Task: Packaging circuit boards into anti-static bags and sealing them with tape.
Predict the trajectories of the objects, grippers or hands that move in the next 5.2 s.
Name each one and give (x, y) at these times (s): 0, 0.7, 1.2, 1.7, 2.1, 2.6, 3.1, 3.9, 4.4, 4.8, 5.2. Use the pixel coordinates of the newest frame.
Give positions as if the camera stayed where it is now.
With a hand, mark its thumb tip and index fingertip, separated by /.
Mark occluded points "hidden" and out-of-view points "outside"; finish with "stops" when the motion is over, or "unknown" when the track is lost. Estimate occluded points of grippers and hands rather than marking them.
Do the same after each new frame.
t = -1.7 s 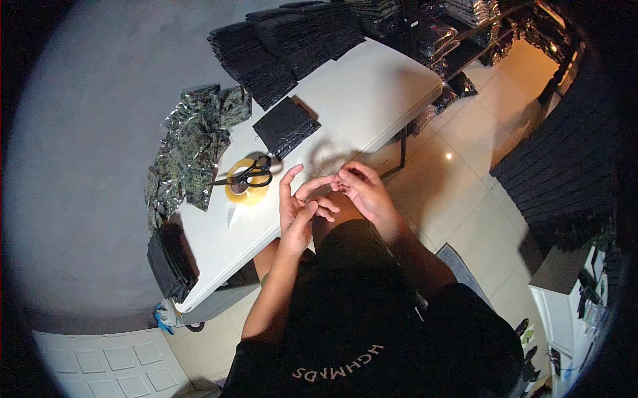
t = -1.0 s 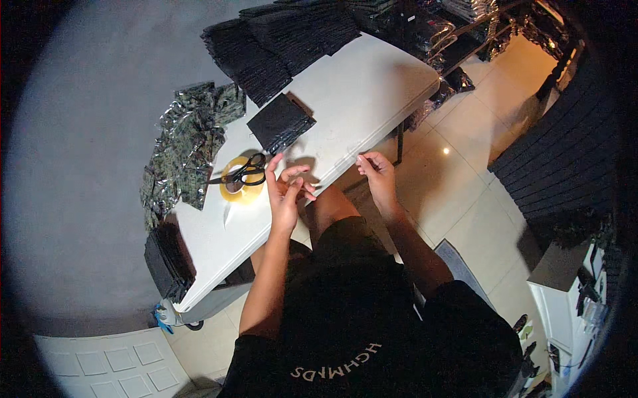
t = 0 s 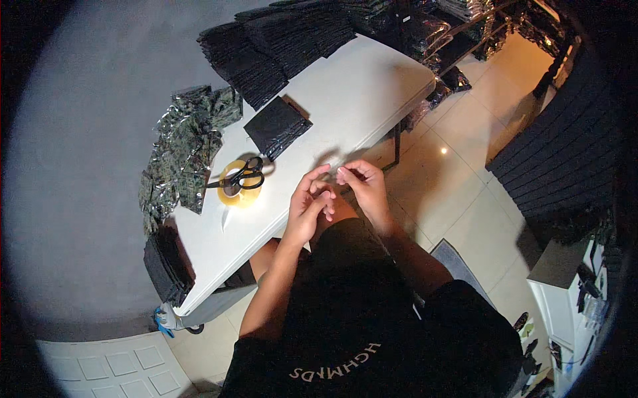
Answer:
black scissors: (238, 178) (238, 178) (238, 178) (238, 178) (238, 178) (238, 178) (233, 178) (236, 169) (235, 156) stops
roll of clear yellowish tape: (238, 184) (238, 184) (238, 184) (238, 184) (238, 184) (238, 184) (240, 183) (239, 175) (237, 165) (236, 166) (231, 168)
small piece of clear tape: (334, 169) (362, 148) hidden hidden hidden hidden hidden hidden hidden hidden hidden
left hand: (327, 193)/(326, 167) (297, 171)/(301, 162) (295, 180)/(298, 173) (182, 234)/(193, 241) (202, 234)/(210, 233) (220, 228)/(219, 228) (217, 230)/(218, 230) (196, 229)/(199, 229) (199, 250)/(201, 251) stops
right hand: (340, 171)/(339, 167) (365, 149)/(363, 148) (373, 152)/(377, 165) (296, 202)/(304, 203) (226, 227)/(216, 222) (219, 222)/(213, 216) (259, 198)/(246, 186) (255, 186)/(248, 177) (248, 176)/(244, 166) (252, 176)/(243, 165) (246, 172)/(239, 160)

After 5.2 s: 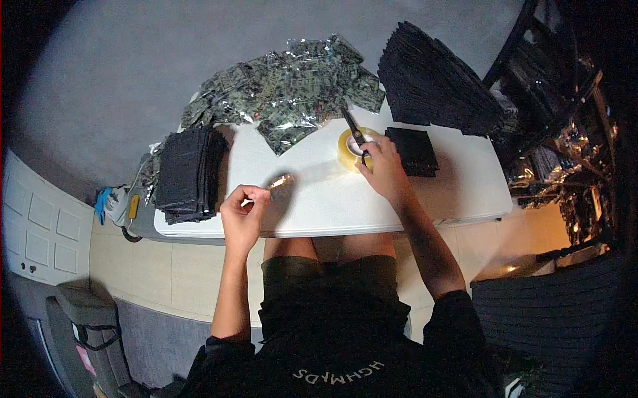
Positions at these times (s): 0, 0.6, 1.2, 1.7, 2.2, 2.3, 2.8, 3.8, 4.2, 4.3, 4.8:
black scissors: (359, 137) (363, 143) (320, 230) (295, 238) (290, 229) (289, 227) (289, 225) (291, 223) (293, 218) (295, 219) (291, 225)
small piece of clear tape: hidden hidden hidden hidden hidden hidden hidden hidden (262, 194) (251, 180) (252, 173)
left hand: (265, 193)/(266, 196) (268, 190)/(266, 192) (250, 184)/(260, 188) (248, 187)/(259, 189) (249, 189)/(259, 191) (249, 189)/(260, 191) (249, 191)/(260, 192) (249, 192)/(260, 193) (249, 195)/(260, 193) (246, 193)/(254, 187) (244, 190)/(257, 171)
right hand: (362, 162)/(366, 148) (381, 164)/(384, 148) (323, 258)/(318, 261) (300, 263)/(296, 267) (292, 248)/(291, 258) (293, 248)/(291, 257) (290, 247)/(291, 256) (293, 245)/(293, 251) (294, 241)/(297, 250) (295, 241)/(298, 250) (296, 248)/(296, 254)

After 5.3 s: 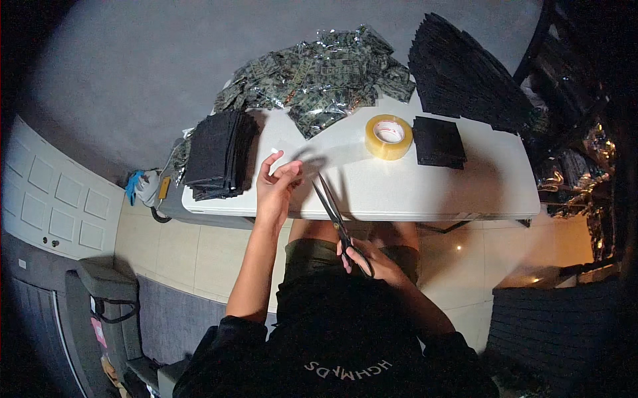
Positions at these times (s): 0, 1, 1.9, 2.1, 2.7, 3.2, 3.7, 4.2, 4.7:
black scissors: (340, 225) (327, 201) (325, 200) (326, 199) (348, 225) (344, 207) (340, 200) (336, 202) (364, 152)
small piece of clear tape: (277, 151) (281, 151) (265, 153) (278, 148) (280, 145) (281, 143) (281, 143) (266, 144) (248, 149)
small piece of clear tape: hidden hidden (285, 151) (299, 147) (301, 143) (304, 143) (305, 143) (292, 143) (277, 146)
small piece of clear tape: hidden hidden hidden hidden hidden hidden hidden (308, 171) (292, 171)
left hand: (291, 168)/(281, 153) (298, 168)/(283, 153) (280, 166)/(271, 153) (283, 164)/(281, 150) (279, 161)/(284, 144) (282, 162)/(284, 142) (283, 162)/(285, 142) (268, 166)/(271, 143) (250, 172)/(254, 146)
right hand: (343, 248)/(338, 253) (327, 221)/(325, 231) (327, 220)/(326, 231) (327, 221)/(326, 231) (354, 247)/(347, 255) (347, 227)/(341, 238) (342, 220)/(339, 231) (337, 221)/(336, 233) (377, 170)/(378, 162)

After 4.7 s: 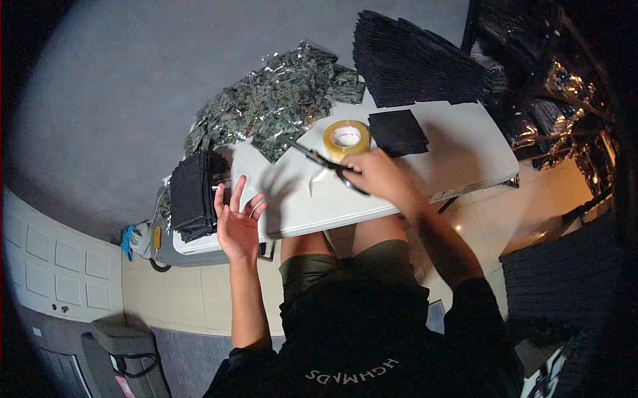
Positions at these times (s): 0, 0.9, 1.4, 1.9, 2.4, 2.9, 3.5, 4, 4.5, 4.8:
black scissors: (325, 163) (336, 138) stops
small piece of clear tape: (218, 186) (288, 166) (349, 162) (372, 158) (372, 159) (374, 161) (377, 164) (395, 175) (377, 163) (400, 176)
small piece of clear tape: (243, 177) (317, 166) (375, 166) (391, 171) (389, 178) (392, 183) (391, 185) (403, 200) (400, 213) (399, 210)
small piece of clear tape: (262, 197) (331, 191) (382, 197) (412, 206) (411, 204) (411, 201) (411, 204) hidden hidden hidden
left hand: (223, 207)/(224, 183) (298, 197)/(290, 164) (365, 200)/(344, 158) (376, 183)/(370, 156) (375, 184)/(370, 159) (377, 187)/(372, 160) (377, 187)/(373, 162) (382, 196)/(389, 174) (384, 190)/(377, 164) (400, 204)/(399, 176)
right hand: (341, 176)/(340, 169) (361, 192)/(362, 181) (380, 200)/(377, 195) (413, 208)/(412, 207) (412, 205)/(410, 204) (412, 202)/(411, 203) (411, 205)/(419, 214) (403, 203)/(401, 196) (402, 216)/(400, 214) (403, 215)/(401, 214)

